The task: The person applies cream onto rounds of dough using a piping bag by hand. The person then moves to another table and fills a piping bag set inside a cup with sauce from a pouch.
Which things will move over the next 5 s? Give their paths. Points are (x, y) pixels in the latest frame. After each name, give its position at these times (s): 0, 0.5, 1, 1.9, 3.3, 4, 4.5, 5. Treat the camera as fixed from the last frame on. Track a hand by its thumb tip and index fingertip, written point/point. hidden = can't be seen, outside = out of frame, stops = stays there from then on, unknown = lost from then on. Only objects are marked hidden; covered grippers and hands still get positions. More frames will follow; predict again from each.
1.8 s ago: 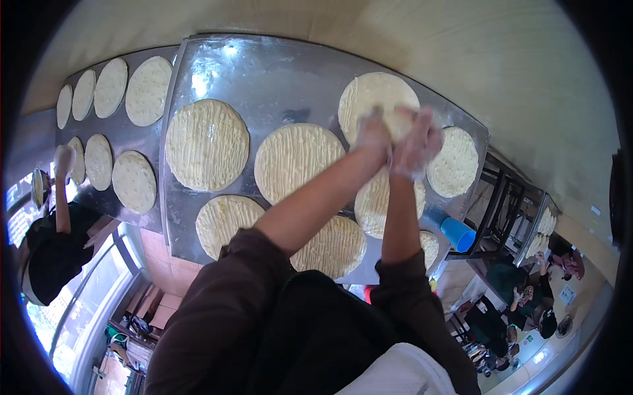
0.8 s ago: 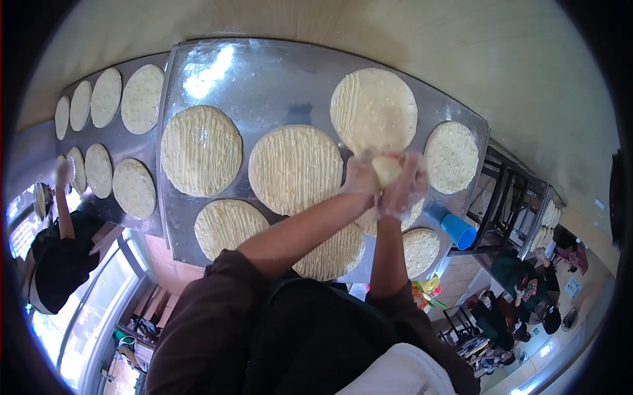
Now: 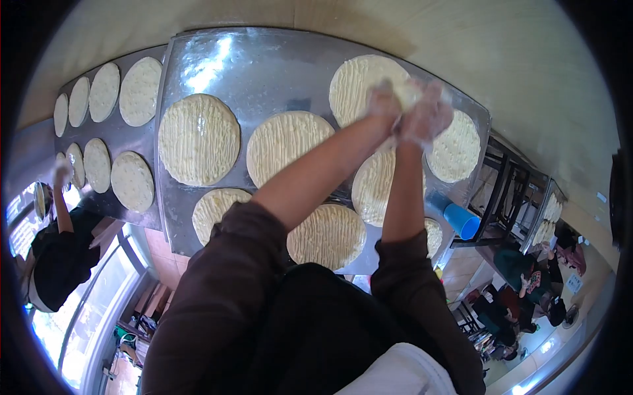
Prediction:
piping bag of cream: (405, 96) (412, 101) (415, 106) (429, 96) (428, 150) (441, 127) (448, 118) (449, 116)
left hand: (395, 106)/(392, 101) (400, 107)/(401, 105) (397, 114)/(397, 108) (424, 105)/(421, 105) (414, 129)/(413, 129) (420, 109)/(421, 113) (431, 114)/(429, 114) (425, 127)/(424, 125)
right hand: (435, 91)/(415, 96) (439, 96)/(419, 99) (442, 102)/(423, 104) (455, 93)/(440, 92) (454, 133)/(439, 135) (463, 119)/(447, 124) (468, 119)/(454, 121) (470, 119)/(456, 119)

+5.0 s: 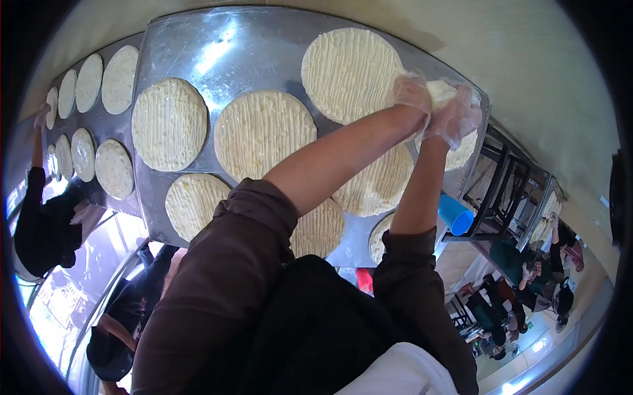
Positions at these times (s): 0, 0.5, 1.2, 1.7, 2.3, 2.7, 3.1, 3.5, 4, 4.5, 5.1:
piping bag of cream: (440, 94) (440, 104) (436, 131) (394, 205) (164, 324) (97, 310) (70, 256) (78, 201) (82, 197) (91, 203) (94, 185)
left hand: (413, 107)/(412, 105) (421, 106)/(417, 103) (420, 123)/(418, 125) (384, 173)/(396, 175) (159, 294)/(166, 301) (89, 292)/(93, 300) (69, 229)/(69, 240) (90, 180)/(95, 181) (88, 180)/(96, 176) (93, 183)/(103, 181) (97, 175)/(106, 172)
right hand: (463, 96)/(447, 96) (464, 103)/(447, 104) (457, 123)/(446, 126) (435, 189)/(420, 185) (162, 356)/(157, 342) (88, 320)/(90, 314) (55, 260)/(62, 261) (58, 198)/(63, 204) (67, 187)/(72, 192) (78, 190)/(87, 181) (82, 184)/(88, 178)

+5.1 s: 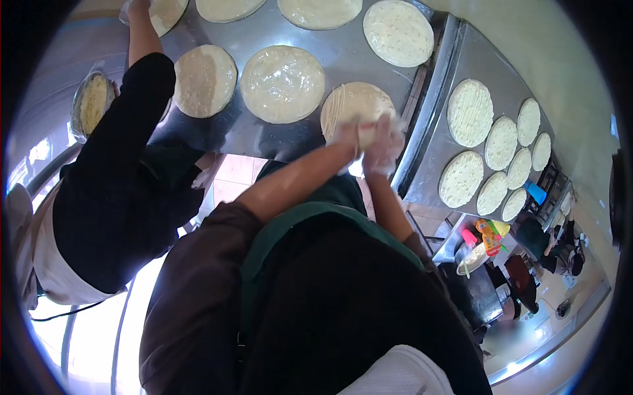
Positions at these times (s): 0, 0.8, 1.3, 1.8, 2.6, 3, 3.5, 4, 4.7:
piping bag of cream: (366, 134) (371, 145) (365, 175) (372, 167) (378, 166) (384, 162) (380, 176) (392, 167) (400, 156)
left hand: (360, 122)/(365, 122) (368, 139)/(364, 132) (362, 153)/(371, 155) (361, 149)/(369, 150) (370, 140)/(380, 146) (376, 143)/(379, 147) (375, 151)/(379, 152) (390, 154)/(391, 159) (395, 150)/(391, 143)
right hand: (375, 130)/(374, 124) (387, 129)/(380, 136) (380, 158)/(378, 151) (383, 156)/(385, 153) (392, 150)/(393, 147) (399, 144)/(395, 151) (402, 153)/(392, 159) (405, 151)/(397, 158) (409, 141)/(414, 140)

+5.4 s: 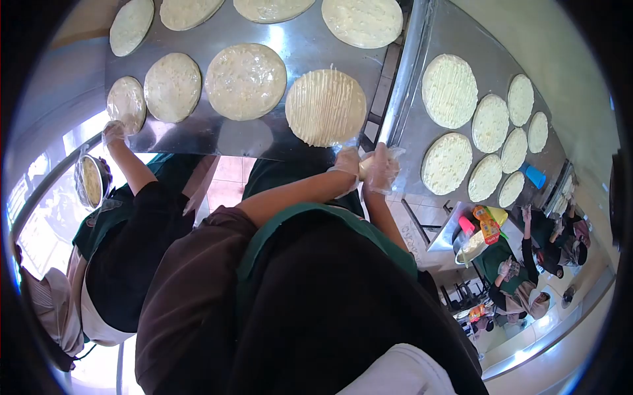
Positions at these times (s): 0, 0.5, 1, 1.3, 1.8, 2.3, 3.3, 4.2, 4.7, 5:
piping bag of cream: (367, 165) (378, 145) (388, 126) (383, 145) (387, 140) (402, 159) (372, 168) (404, 226) (427, 168) (453, 97)
left hand: (358, 141)/(362, 137) (367, 148)/(362, 144) (374, 133)/(370, 135) (374, 134)/(372, 136) (376, 134)/(374, 139) (380, 100)/(371, 91) (291, 153)/(278, 136) (375, 192)/(396, 196) (337, 83)/(360, 84) outside
right hand: (374, 144)/(380, 144) (384, 131)/(389, 128) (390, 123)/(395, 120) (387, 136)/(392, 133) (394, 131)/(395, 135) (434, 143)/(423, 148) (409, 149)/(397, 157) (442, 240)/(431, 237) (495, 167)/(478, 144) (507, 113)/(490, 96)

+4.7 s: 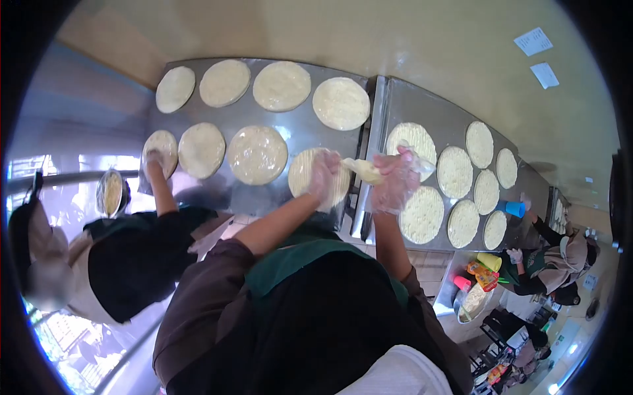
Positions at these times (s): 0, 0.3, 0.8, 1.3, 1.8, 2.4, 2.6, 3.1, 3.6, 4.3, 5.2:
piping bag of cream: (369, 172) (382, 132) (392, 136) (348, 126) (321, 110) (311, 112) (315, 103) (320, 115) (320, 125) (333, 108) (338, 102)
round of dough: (341, 104) (343, 103) (335, 117) (330, 122) stops
left hand: (320, 149)/(336, 150) (370, 86)/(363, 80) (367, 90)/(355, 82) (330, 116)/(350, 121) (320, 101)/(326, 105) (309, 106)/(321, 108) (313, 105)/(324, 107) (327, 114)/(328, 116) (319, 115)/(328, 119) (339, 115)/(339, 119) (350, 115)/(339, 110)
right hand: (411, 157)/(399, 150) (418, 129)/(407, 125) (417, 131)/(407, 129) (379, 109)/(368, 110) (339, 91)/(332, 95) (320, 85)/(313, 92) (322, 80)/(316, 86) (328, 87)/(323, 93) (333, 98)/(328, 106) (334, 81)/(335, 87) (346, 78)/(342, 85)

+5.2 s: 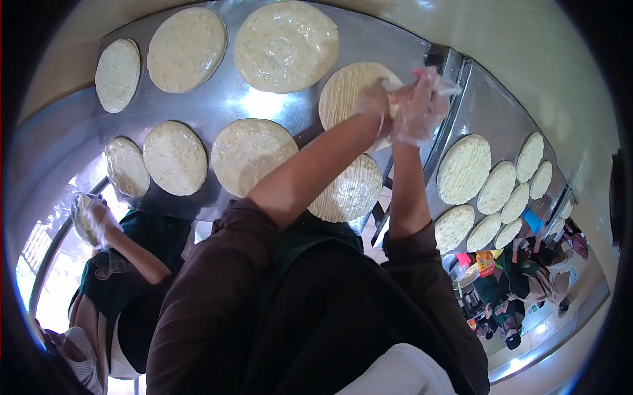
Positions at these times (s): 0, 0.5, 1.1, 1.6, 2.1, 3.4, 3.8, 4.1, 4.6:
piping bag of cream: (394, 105) (395, 114) (385, 169) (387, 182) (392, 177) (413, 151) (403, 176) (415, 156) (411, 169)
left hand: (406, 126)/(386, 101) (399, 125)/(388, 111) (385, 171)/(387, 142) (396, 170)/(391, 150) (396, 152)/(396, 152) (412, 154)/(406, 142) (402, 169)/(400, 162) (412, 155)/(408, 148) (408, 164)/(405, 155)
right hand: (427, 83)/(411, 85) (429, 91)/(414, 92) (421, 144)/(408, 141) (425, 150)/(412, 147) (430, 150)/(416, 149) (449, 123)/(432, 125) (440, 147)/(428, 145) (445, 132)/(431, 135) (440, 143)/(431, 143)

